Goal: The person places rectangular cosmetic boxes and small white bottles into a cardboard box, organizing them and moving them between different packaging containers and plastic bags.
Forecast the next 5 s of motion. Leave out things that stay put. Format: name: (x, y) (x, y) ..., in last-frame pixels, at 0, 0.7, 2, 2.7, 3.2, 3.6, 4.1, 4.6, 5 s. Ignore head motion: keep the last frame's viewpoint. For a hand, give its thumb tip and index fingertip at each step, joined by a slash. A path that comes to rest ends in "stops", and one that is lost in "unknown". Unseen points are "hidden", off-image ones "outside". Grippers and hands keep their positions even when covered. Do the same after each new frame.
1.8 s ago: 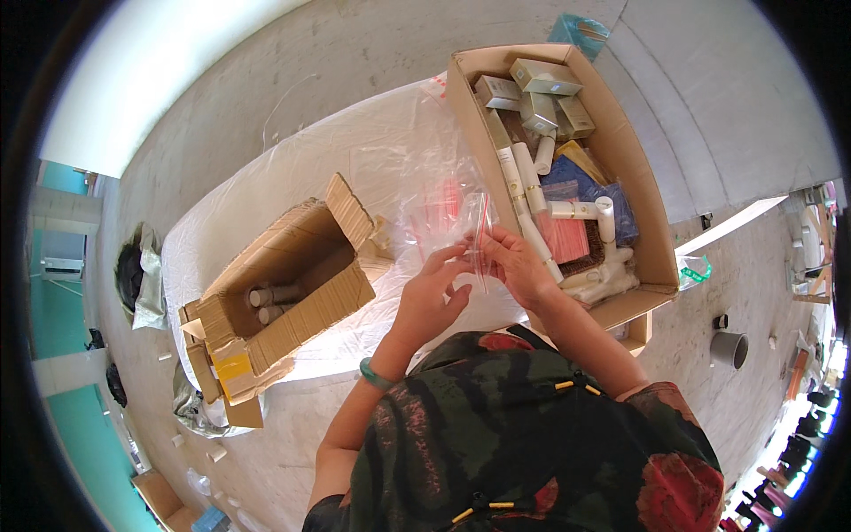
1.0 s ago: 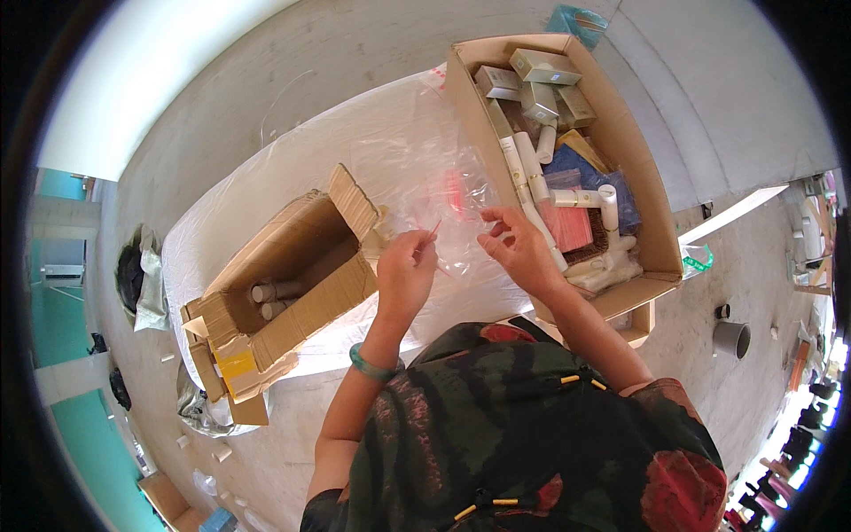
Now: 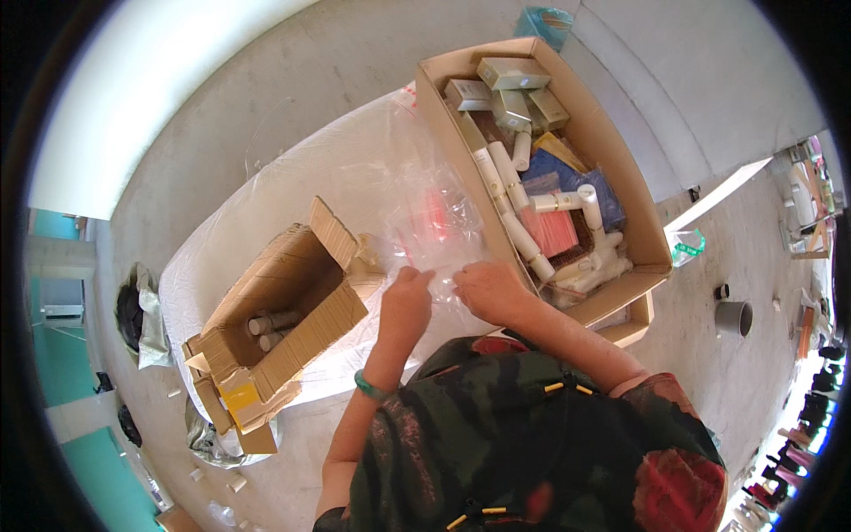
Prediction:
white cylindrical bottle with gold band: (527, 246) (524, 241) (468, 265) (448, 273) (447, 277) (445, 291) (453, 267) (421, 293) (410, 318)
clear plastic zip bag: (441, 259) (432, 270) (420, 291) (440, 287) (443, 295) (433, 310) (434, 296) (412, 301) (394, 321)
left hand: (421, 290)/(431, 275) (405, 282)/(404, 257) (411, 289)/(411, 264) (437, 288)/(436, 255) (427, 289)/(430, 259) (416, 289)/(425, 251) (409, 282)/(401, 244) (382, 282)/(401, 280) (362, 299)/(365, 284)
right hand: (458, 293)/(462, 289) (537, 274)/(547, 250) (509, 256)/(501, 241) (458, 286)/(451, 258) (480, 282)/(461, 234) (477, 306)/(447, 253) (450, 293)/(452, 251) (438, 306)/(426, 253) (427, 309)/(412, 258)

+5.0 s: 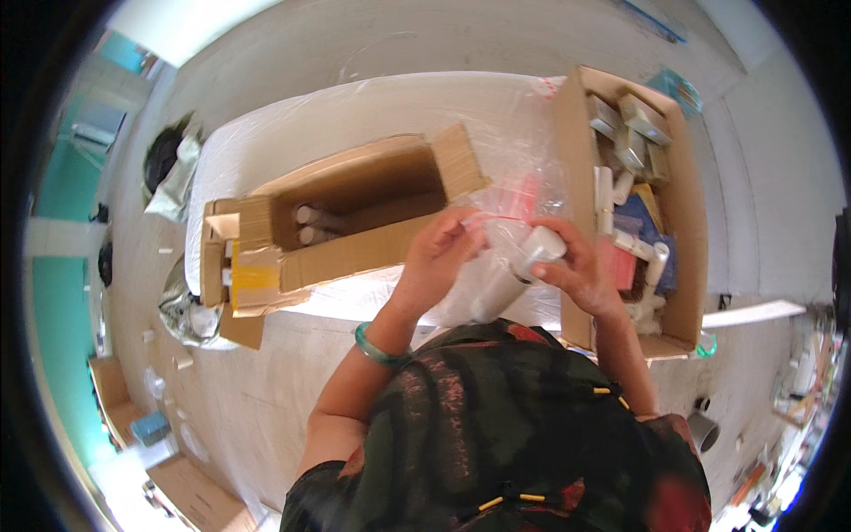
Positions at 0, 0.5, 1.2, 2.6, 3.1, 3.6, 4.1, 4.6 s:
white cylindrical bottle with gold band: (519, 273) (482, 258) (270, 182) (340, 244) stops
clear plastic zip bag: (492, 269) (470, 270) (262, 199) (341, 243) stops
left hand: (477, 233)/(486, 221) (478, 300)/(484, 209) (269, 183)/(260, 144) (337, 246)/(343, 235) (345, 254)/(343, 242) (335, 257)/(348, 236) (352, 245)/(346, 237) (342, 244)/(343, 240)
right hand: (528, 272)/(532, 223) (479, 294)/(484, 188) (415, 253)/(399, 214) (407, 260)/(396, 228) (408, 259)/(398, 228) (407, 262)/(396, 228) (415, 250)/(407, 218) (420, 261)/(412, 233)

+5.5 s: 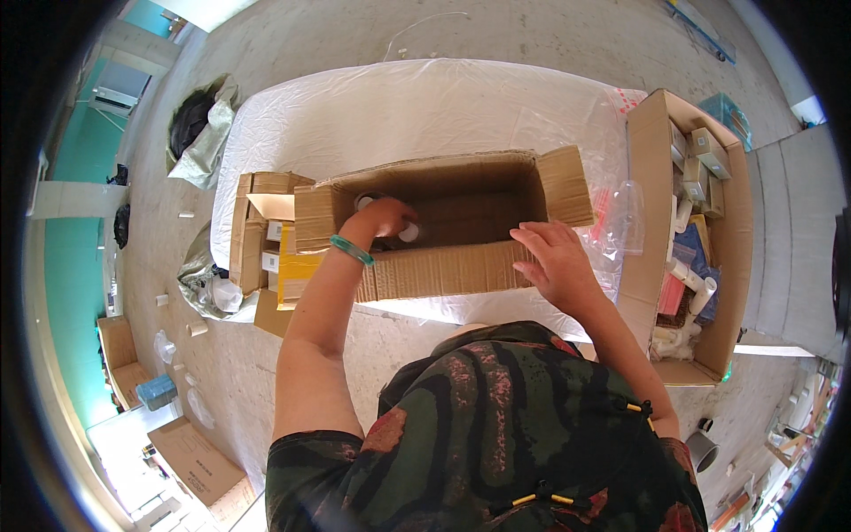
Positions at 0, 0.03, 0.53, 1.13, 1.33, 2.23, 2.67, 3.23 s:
narrow open cardboard box: (440, 219) (440, 220) (461, 216) stops
clear plastic zip bag: hidden hidden hidden hidden (597, 246) (588, 246) (627, 249) (612, 251)
left hand: (404, 226)/(416, 222) (404, 226)/(416, 222) (405, 192)/(411, 176) (568, 275)/(580, 263) (587, 306)/(597, 299) (597, 284)/(594, 285) (639, 277)/(632, 270) (616, 264)/(621, 274)
right hand: (519, 265)/(517, 233) (520, 264)/(519, 233) (652, 236)/(660, 216) (650, 271)/(655, 258) (605, 274)/(608, 263) (622, 253)/(620, 251) (630, 279)/(627, 277) (615, 283)/(617, 279)

